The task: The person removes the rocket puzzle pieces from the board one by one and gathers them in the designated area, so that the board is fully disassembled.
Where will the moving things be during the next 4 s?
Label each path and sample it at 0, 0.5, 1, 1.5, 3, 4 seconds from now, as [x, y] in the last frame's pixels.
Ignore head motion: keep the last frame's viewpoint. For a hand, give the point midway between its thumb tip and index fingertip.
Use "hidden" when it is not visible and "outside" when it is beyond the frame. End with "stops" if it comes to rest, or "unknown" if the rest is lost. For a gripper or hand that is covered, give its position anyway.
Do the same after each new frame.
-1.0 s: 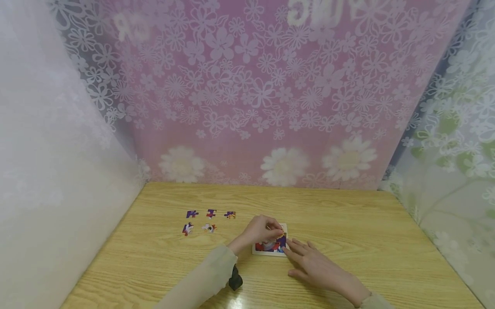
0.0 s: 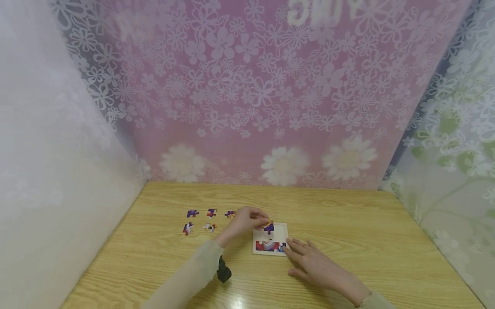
purple and orange puzzle piece: [268, 227] [251, 224] [233, 223] [231, 226] hidden hidden
left hand: [273, 220] [256, 218] [238, 216] [237, 220] [252, 216] [264, 233]
right hand: [290, 259] [290, 258] [290, 258] [290, 258] [289, 255] [276, 259]

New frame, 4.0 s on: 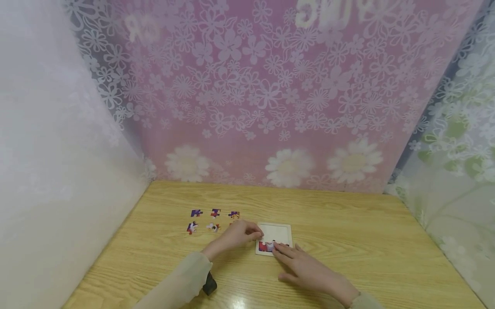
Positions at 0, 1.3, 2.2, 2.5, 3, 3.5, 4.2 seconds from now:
red and white puzzle piece: [264, 246] [264, 246] [264, 246] [264, 246] [263, 242] [250, 237] [218, 235]
left hand: [267, 234] [272, 241] [270, 241] [269, 240] [266, 237] [253, 230] [223, 229]

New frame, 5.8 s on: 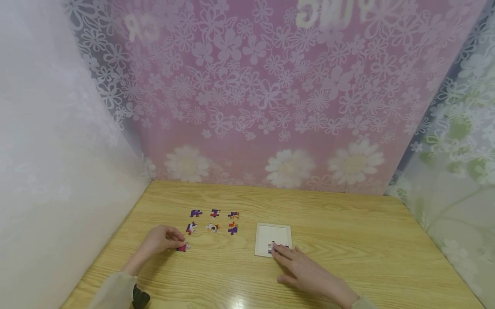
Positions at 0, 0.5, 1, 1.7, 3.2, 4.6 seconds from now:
left hand: [189, 242] [191, 221] [212, 211] [244, 212] [280, 236] [281, 243]

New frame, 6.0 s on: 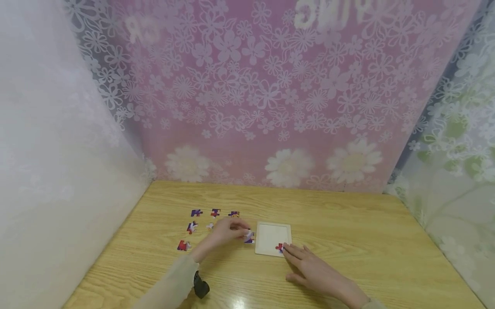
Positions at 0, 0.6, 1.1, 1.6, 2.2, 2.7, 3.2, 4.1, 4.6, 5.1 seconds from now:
white and purple puzzle piece: [249, 237] [221, 236] [211, 242] stops
left hand: [254, 230] [227, 229] [217, 234] [217, 239] [219, 232] [235, 221] [256, 225] [283, 239] [285, 239] [288, 241]

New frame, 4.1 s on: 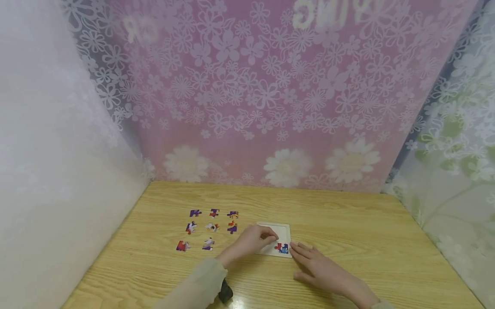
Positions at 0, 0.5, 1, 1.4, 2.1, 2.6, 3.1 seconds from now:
blue and red puzzle piece: [282, 248] [282, 248] [283, 247] [283, 247] [282, 240] [266, 235] [245, 233]
left hand: [282, 239] [285, 239] [287, 241] [286, 243] [283, 236] [269, 232] [248, 229]

